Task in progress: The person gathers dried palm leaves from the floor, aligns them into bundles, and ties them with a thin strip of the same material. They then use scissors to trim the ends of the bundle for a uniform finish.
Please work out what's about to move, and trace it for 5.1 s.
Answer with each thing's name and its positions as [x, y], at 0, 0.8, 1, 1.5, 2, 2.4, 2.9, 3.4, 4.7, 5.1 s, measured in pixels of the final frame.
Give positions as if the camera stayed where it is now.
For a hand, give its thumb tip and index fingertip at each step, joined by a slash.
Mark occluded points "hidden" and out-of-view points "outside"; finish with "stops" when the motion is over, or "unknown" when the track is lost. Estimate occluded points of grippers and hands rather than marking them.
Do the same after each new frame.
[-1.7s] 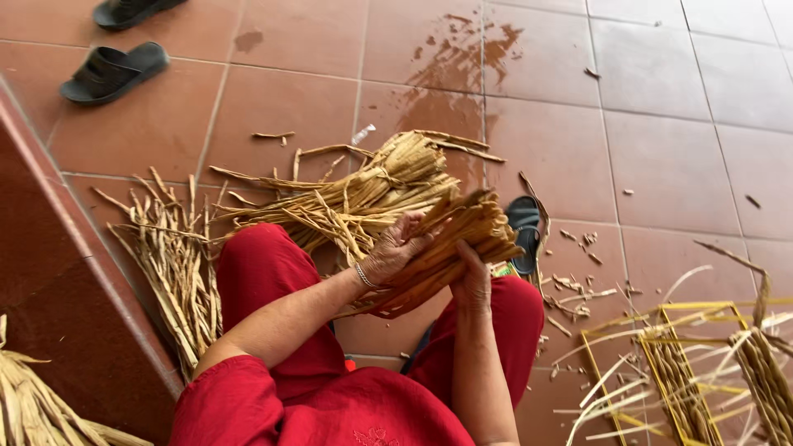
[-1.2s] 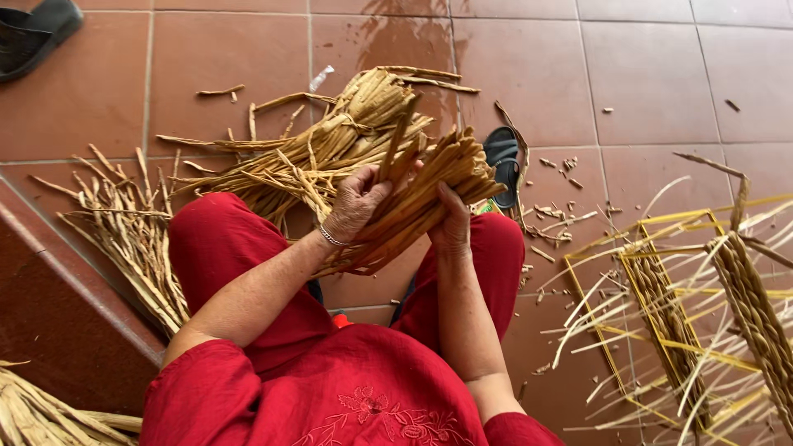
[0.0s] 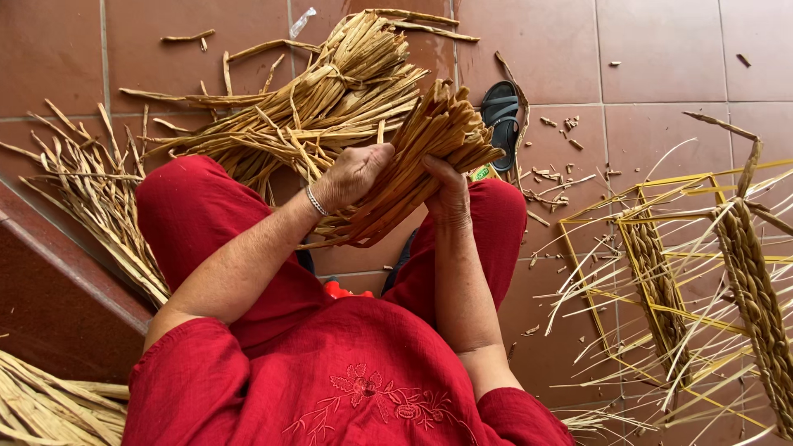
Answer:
large bundle of dried palm leaves: [409, 167] [410, 169] [410, 167] [401, 186] [435, 242] [446, 253] [447, 238] [456, 232] [448, 218] [440, 225]
small handful of dried palm leaves: hidden hidden hidden hidden hidden hidden hidden [334, 150] [355, 143] [347, 160]
left hand: [389, 151]/[395, 160] [387, 133]/[402, 118] [397, 141]/[409, 112] [410, 143]/[423, 120] [362, 108]/[366, 106] [376, 176]/[373, 169] [378, 160]/[380, 158] [401, 156]/[408, 147] [378, 143]/[380, 129] [378, 163]/[383, 153]
right hand: [429, 158]/[428, 132] [425, 159]/[431, 135] [422, 162]/[425, 138] [389, 193]/[393, 156] [473, 231]/[469, 191] [507, 229]/[477, 211] [479, 252]/[479, 210] [479, 244]/[475, 210] [466, 234]/[462, 193] [463, 237]/[460, 194]

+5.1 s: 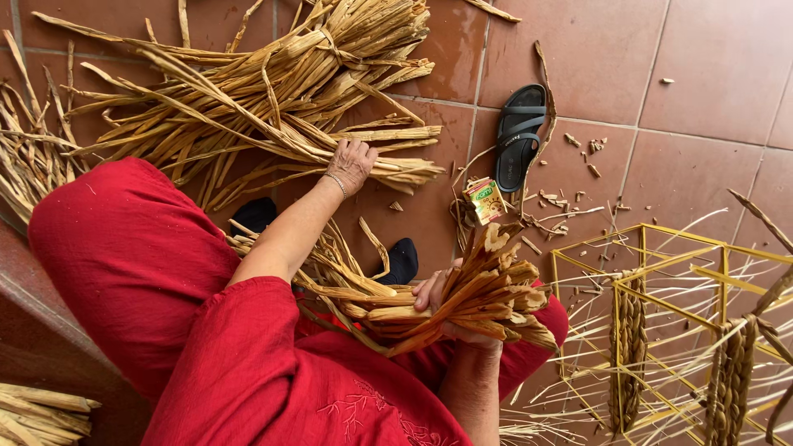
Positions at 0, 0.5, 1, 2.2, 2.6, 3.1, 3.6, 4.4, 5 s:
large bundle of dried palm leaves: [419, 307] [429, 297] [417, 280] [433, 272] [443, 255] [465, 268] [464, 285] [475, 332] [485, 301]
small handful of dried palm leaves: [328, 155] [343, 122] [275, 51] [416, 273] [455, 251] hidden hidden hidden hidden
single flat dried palm leaf: hidden hidden hidden hidden hidden hidden hidden [302, 124] [323, 93]
left hand: [365, 159]/[374, 148] [370, 122]/[384, 101] [316, 43]/[311, 21] [423, 282]/[437, 234] [436, 277]/[464, 206] [502, 288]/[511, 204] [490, 255]/[514, 219] [328, 124]/[331, 126] [352, 74]/[361, 88]
right hand: [442, 330]/[449, 272] [458, 307]/[460, 270] [443, 274]/[443, 246] [445, 262]/[455, 226] [448, 257]/[464, 216] [469, 290]/[525, 214] [487, 299]/[508, 238] [525, 367]/[519, 298] [507, 322]/[517, 267]

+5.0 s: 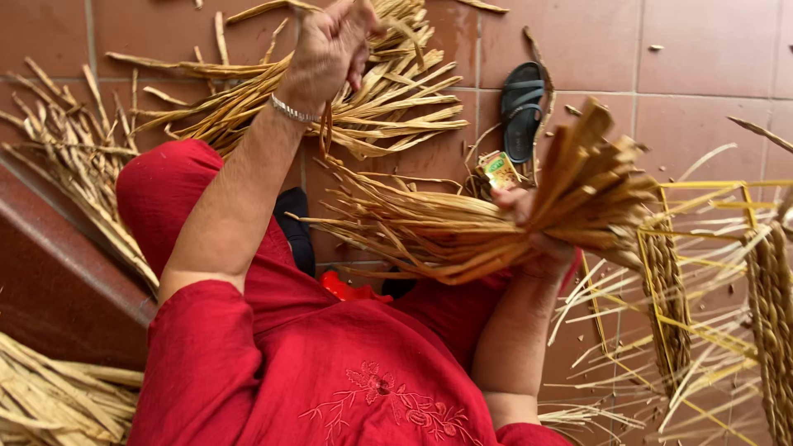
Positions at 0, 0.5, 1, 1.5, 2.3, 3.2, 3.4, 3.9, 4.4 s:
large bundle of dried palm leaves: [508, 225] [495, 231] [487, 224] [475, 218] [468, 201] [469, 278] [472, 276] [467, 274] [439, 196]
single flat dried palm leaf: [347, 43] [454, 169] [445, 187] hidden hidden hidden hidden hidden hidden
left hand: [369, 20]/[378, 39] [443, 199]/[451, 198] [434, 200]/[448, 197] [422, 207]/[448, 188] [486, 243]/[491, 180] [476, 307]/[500, 249] [470, 303]/[497, 247] [468, 300]/[493, 241] [480, 214]/[462, 130]
right hand: [532, 239]/[535, 189] [516, 238]/[515, 172] [496, 239]/[510, 185] [471, 243]/[490, 179] [453, 228]/[471, 176] [618, 314]/[628, 227] [622, 312]/[596, 225] [576, 295]/[561, 220] [551, 304]/[606, 194]

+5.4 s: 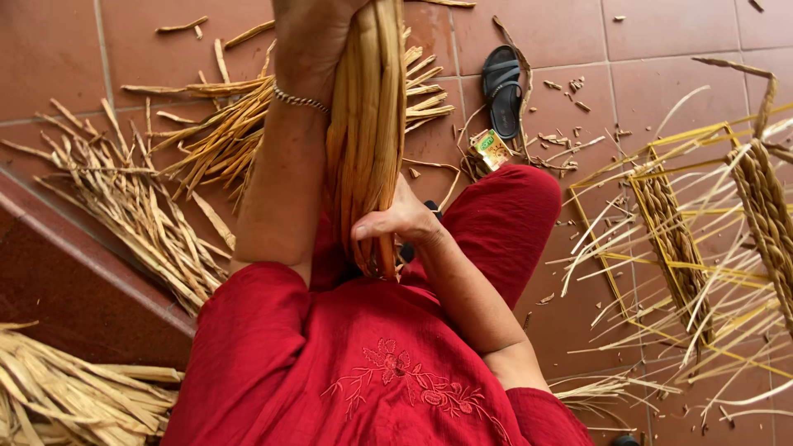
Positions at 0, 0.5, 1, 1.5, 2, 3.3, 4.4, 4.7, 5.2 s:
large bundle of dried palm leaves: [368, 118] [355, 113] [371, 67] [528, 35] [478, 73] hidden [378, 5] outside outside
thin palm tying strip: [434, 165] [434, 165] [434, 165] [434, 165] [434, 165] [434, 165] outside outside outside
right hand: [363, 230]/[347, 162] [334, 247]/[331, 219] [443, 121]/[444, 83] [490, 29]/[498, 27] [443, 92]/[442, 87] [429, 187]/[421, 163] [432, 20]/[430, 11] outside outside

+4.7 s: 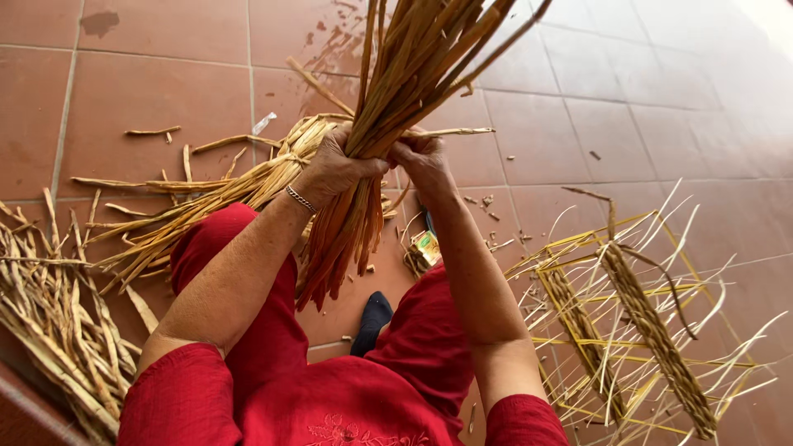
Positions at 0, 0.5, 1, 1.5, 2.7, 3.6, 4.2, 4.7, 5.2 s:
large bundle of dried palm leaves: [369, 142] [340, 114] [345, 128] [367, 182] [370, 154] [385, 140] [385, 137] [399, 141] [430, 131]
thin palm tying strip: [403, 134] [372, 126] [376, 137] [387, 174] [360, 162] [361, 153] [351, 134] [357, 124] [401, 130]
left hand: [384, 163]/[387, 142] [359, 139]/[357, 122] [359, 140]/[358, 130] [388, 203]/[385, 180] [353, 135]/[366, 154] [364, 143]/[371, 146] [359, 144]/[367, 134] [363, 139]/[362, 131] [377, 158]/[378, 130]
right hand: [388, 138]/[381, 135] [397, 144]/[391, 145] [395, 167]/[397, 158] [388, 166]/[394, 161] [375, 178]/[377, 168] [372, 165]/[376, 150] [369, 159]/[365, 134] [373, 147]/[373, 138] [406, 134]/[406, 130]

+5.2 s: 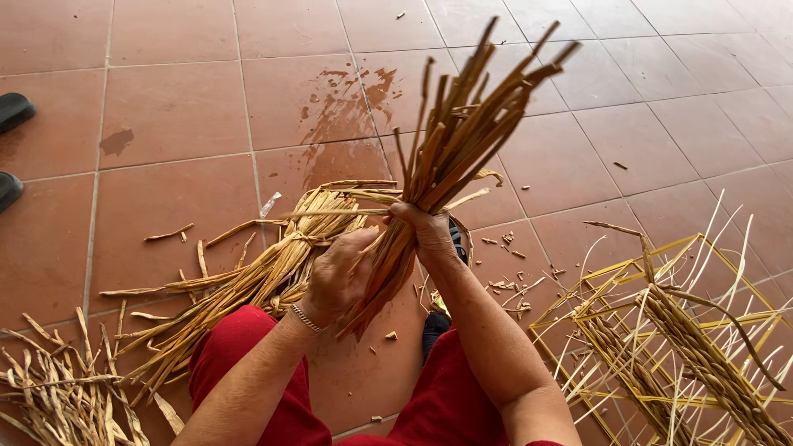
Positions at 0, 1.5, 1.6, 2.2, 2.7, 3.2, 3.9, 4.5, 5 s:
large bundle of dried palm leaves: [421, 198] [387, 235] [387, 239] [388, 223] [396, 239] [403, 237] [398, 218] [357, 179] [354, 216]
thin palm tying strip: [384, 213] [383, 262] [385, 256] [379, 247] [398, 257] [404, 257] [397, 233] [351, 191] [356, 222]
left hand: [366, 244]/[359, 218] [369, 264]/[370, 243] [369, 255]/[368, 238] [368, 241]/[374, 233] [381, 263]/[382, 239] [387, 255]/[390, 237] [377, 225]/[370, 214] [339, 198]/[335, 189] [345, 218]/[337, 203]
right hand: [396, 207]/[396, 201] [391, 221]/[370, 223] [397, 217]/[367, 225] [386, 237]/[372, 219] [428, 205]/[372, 206] [433, 200]/[373, 197] [420, 186]/[382, 188] [366, 201]/[364, 207] [369, 220]/[356, 216]

